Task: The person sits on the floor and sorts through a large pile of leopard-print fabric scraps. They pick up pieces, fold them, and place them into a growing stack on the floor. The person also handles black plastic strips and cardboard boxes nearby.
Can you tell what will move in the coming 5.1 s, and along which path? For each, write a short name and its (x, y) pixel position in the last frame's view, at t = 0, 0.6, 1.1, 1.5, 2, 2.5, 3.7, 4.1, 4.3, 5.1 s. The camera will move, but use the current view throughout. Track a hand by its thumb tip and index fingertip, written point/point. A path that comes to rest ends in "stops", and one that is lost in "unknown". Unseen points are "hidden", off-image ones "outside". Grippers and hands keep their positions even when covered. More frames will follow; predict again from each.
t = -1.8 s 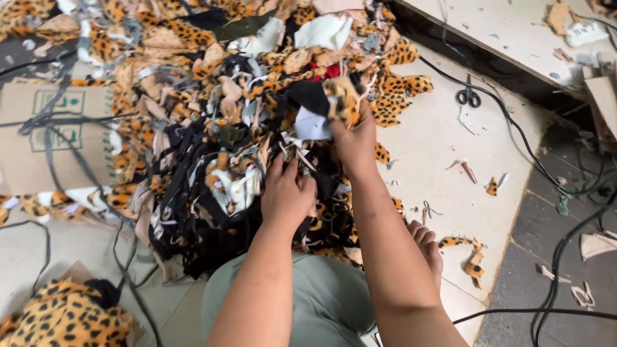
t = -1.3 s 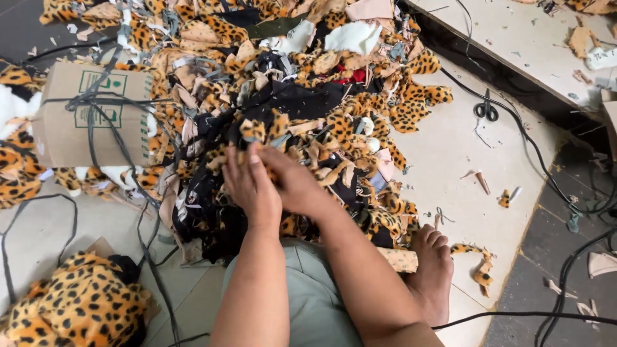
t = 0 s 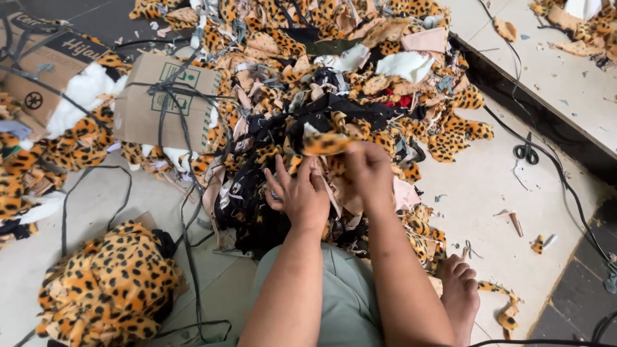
leopard-print fabric piece: (326, 144) (240, 211) outside outside outside outside hidden hidden hidden hidden
leopard-print fabric piece: hidden hidden hidden hidden hidden hidden (251, 210) (256, 195) (92, 293) outside
left hand: (313, 171)/(311, 157) (208, 256)/(270, 243) outside outside outside outside/(1, 342) (210, 286)/(216, 266) (181, 315)/(194, 292) (148, 329)/(147, 283) outside
right hand: (353, 148)/(350, 152) (222, 206)/(230, 198) outside outside/(16, 342) outside outside/(11, 340) (266, 207)/(267, 204) (275, 181)/(274, 185) (126, 311)/(122, 306) (25, 295)/(43, 279)

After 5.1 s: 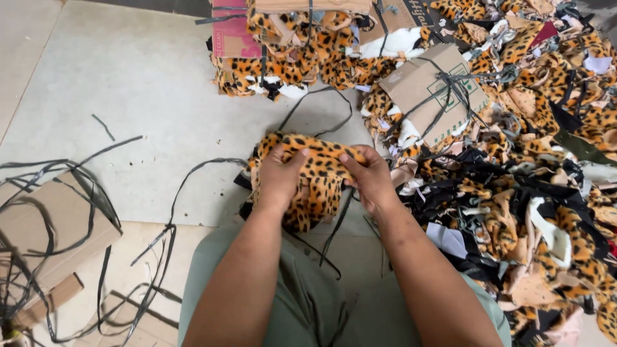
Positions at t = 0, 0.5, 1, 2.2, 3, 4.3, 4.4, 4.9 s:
leopard-print fabric piece: (319, 155) (307, 148) (304, 157) hidden hidden hidden hidden hidden
small leopard-print fabric piece: hidden hidden hidden outside (344, 209) (315, 177) hidden hidden
left hand: (309, 150)/(289, 147) (286, 142)/(287, 126) (300, 170)/(301, 151) (550, 277)/(549, 264) (337, 207)/(334, 199) (312, 190)/(304, 168) (333, 195)/(324, 168) (508, 263)/(535, 249)
right hand: (343, 156)/(347, 155) (328, 145)/(329, 133) (305, 177)/(304, 158) outside (361, 207)/(361, 198) (331, 204)/(332, 177) (362, 205)/(364, 178) (553, 265)/(554, 259)

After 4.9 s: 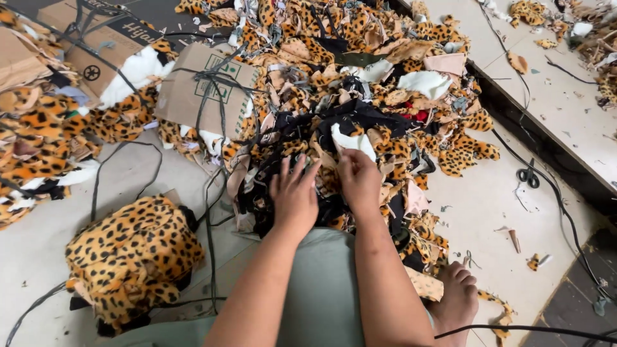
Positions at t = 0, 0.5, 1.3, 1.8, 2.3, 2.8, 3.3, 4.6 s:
bunch of leopard and tan scraps: (333, 166) (361, 149) (298, 145) (248, 135) (302, 150) hidden hidden hidden
leopard-print fabric piece: hidden hidden hidden (354, 131) (347, 144) (362, 149) (234, 201) (74, 303)
left hand: (310, 186)/(318, 160) (313, 172)/(313, 143) (293, 139)/(300, 128) (220, 123)/(229, 114) (289, 140)/(271, 124) (340, 186)/(337, 161) (280, 224)/(261, 202) (38, 334)/(42, 326)
right hand: (339, 162)/(340, 155) (389, 137)/(387, 134) (326, 153)/(318, 141) (369, 151)/(368, 143) (340, 167)/(347, 159) (374, 143)/(378, 144) (235, 223)/(231, 214) (109, 289)/(120, 271)

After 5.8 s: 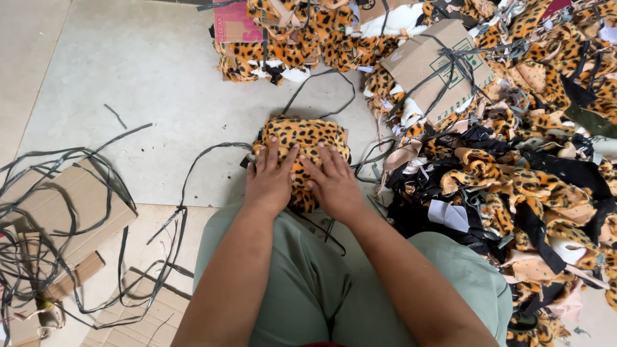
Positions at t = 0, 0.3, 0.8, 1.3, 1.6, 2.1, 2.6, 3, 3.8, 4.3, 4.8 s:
leopard-print fabric piece: (300, 168) (300, 164) (321, 161) hidden hidden hidden hidden hidden hidden hidden hidden
leopard-print fabric strip: hidden hidden hidden (522, 199) (577, 196) outside (517, 157) (528, 155) (358, 111) (303, 134) (315, 151)
left hand: (290, 171)/(292, 144) (291, 171)/(294, 145) (317, 174)/(327, 143) (480, 216)/(502, 197) (561, 230)/(559, 190) (501, 212)/(486, 209) (530, 117)/(548, 129) (546, 98)/(560, 126) (349, 69)/(391, 86) (283, 137)/(276, 126) (287, 152)/(290, 143)
right hand: (311, 181)/(304, 156) (305, 184)/(301, 157) (406, 175)/(401, 152) (520, 213)/(519, 207) (578, 202)/(584, 198) outside (541, 201)/(559, 173) (463, 207)/(468, 185) (478, 173)/(512, 171) (333, 147)/(335, 117) (341, 148)/(341, 136)

